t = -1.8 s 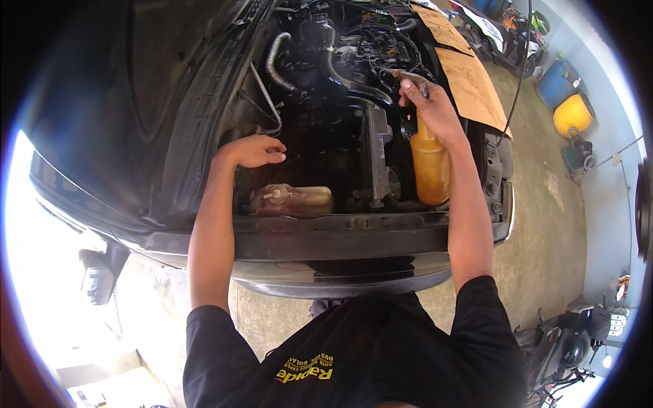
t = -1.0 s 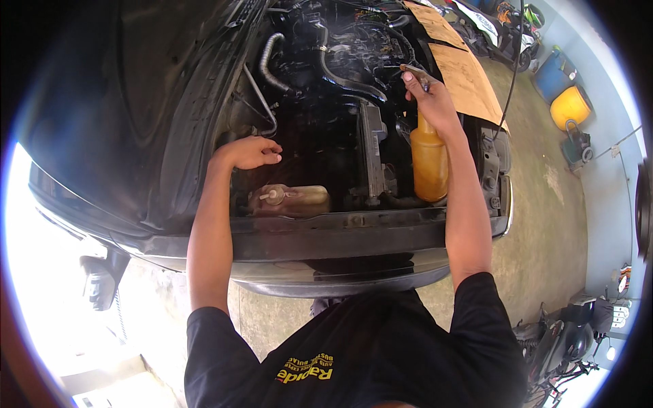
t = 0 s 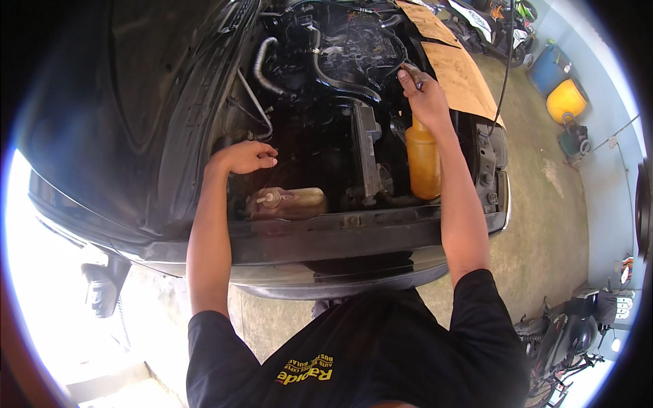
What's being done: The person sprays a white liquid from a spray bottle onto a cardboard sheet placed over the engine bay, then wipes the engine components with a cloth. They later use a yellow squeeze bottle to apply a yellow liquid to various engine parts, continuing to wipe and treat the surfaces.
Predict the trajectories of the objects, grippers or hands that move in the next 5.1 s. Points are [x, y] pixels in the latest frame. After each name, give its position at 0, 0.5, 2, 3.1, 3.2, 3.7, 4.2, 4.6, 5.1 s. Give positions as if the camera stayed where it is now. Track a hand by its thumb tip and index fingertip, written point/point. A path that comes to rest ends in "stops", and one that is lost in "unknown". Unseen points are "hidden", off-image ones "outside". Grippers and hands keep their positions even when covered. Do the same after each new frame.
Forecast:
left hand: [275, 162]/[274, 154] [274, 163]/[274, 154] [274, 162]/[274, 154] [287, 147]/[288, 137] [316, 130]/[317, 118] [439, 99]/[419, 80] [435, 92]/[416, 91] [408, 87]/[419, 86] [410, 93]/[405, 77]
right hand: [400, 72]/[404, 71] [399, 75]/[400, 74] [401, 78]/[410, 82] [401, 76]/[413, 76] [398, 76]/[413, 77] [414, 82]/[412, 84] [439, 78]/[430, 85] [421, 85]/[414, 91] [416, 92]/[412, 90]

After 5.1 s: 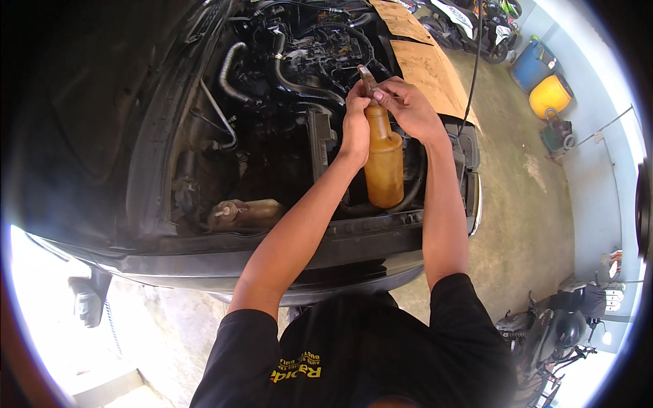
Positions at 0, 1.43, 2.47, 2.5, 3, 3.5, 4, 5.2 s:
yellow spray bottle: [383, 151] [340, 112] [324, 120] [325, 120] [326, 117] [326, 116] [326, 120] [329, 123]
left hand: [365, 97]/[364, 80] [311, 55]/[311, 57] [296, 70]/[296, 68] [296, 70]/[296, 67] [297, 72]/[300, 66] [301, 71]/[301, 74] [293, 70]/[296, 77] [302, 69]/[303, 76]
right hand: [373, 95]/[370, 93] [339, 143]/[349, 101] [326, 148]/[341, 110] [326, 148]/[341, 109] [326, 144]/[342, 108] [326, 141]/[344, 110] [327, 145]/[342, 111] [327, 149]/[348, 122]

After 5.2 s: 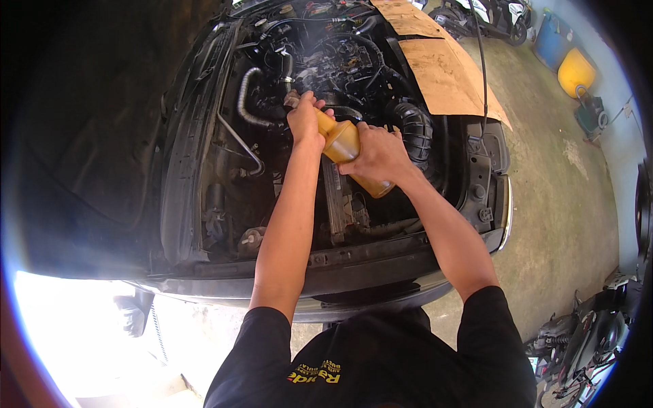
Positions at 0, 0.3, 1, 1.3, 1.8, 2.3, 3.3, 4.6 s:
yellow spray bottle: [343, 143] [342, 142] [342, 143] [342, 143] [342, 143] [323, 139] [271, 173] [359, 102]
left hand: [308, 91]/[311, 98] [308, 90]/[313, 97] [309, 87]/[315, 96] [311, 87]/[316, 95] [310, 86]/[315, 95] [292, 69]/[299, 80] [245, 120]/[251, 129] [226, 291]/[227, 275]
right hand: [342, 171]/[362, 139] [342, 171]/[362, 139] [343, 172]/[361, 139] [342, 171]/[361, 138] [342, 172]/[362, 139] [314, 168]/[340, 134] [273, 198]/[292, 166] [342, 136]/[381, 93]

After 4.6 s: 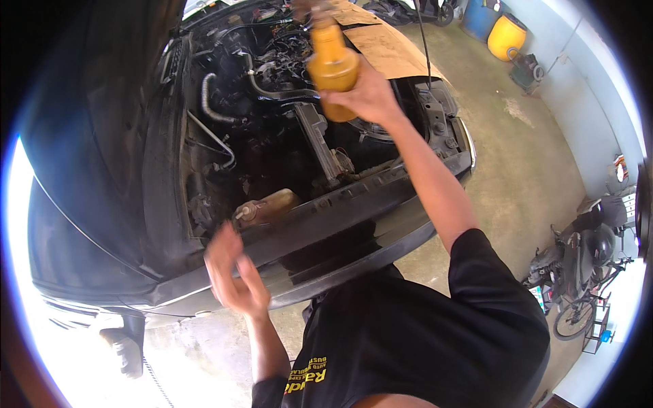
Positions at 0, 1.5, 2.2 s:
yellow spray bottle: [333, 65] [402, 87] [402, 87]
left hand: [236, 255]/[234, 237] [354, 322]/[351, 314] [395, 314]/[401, 309]
right hand: [320, 95]/[346, 60] [438, 105]/[450, 91] [451, 220]/[453, 231]

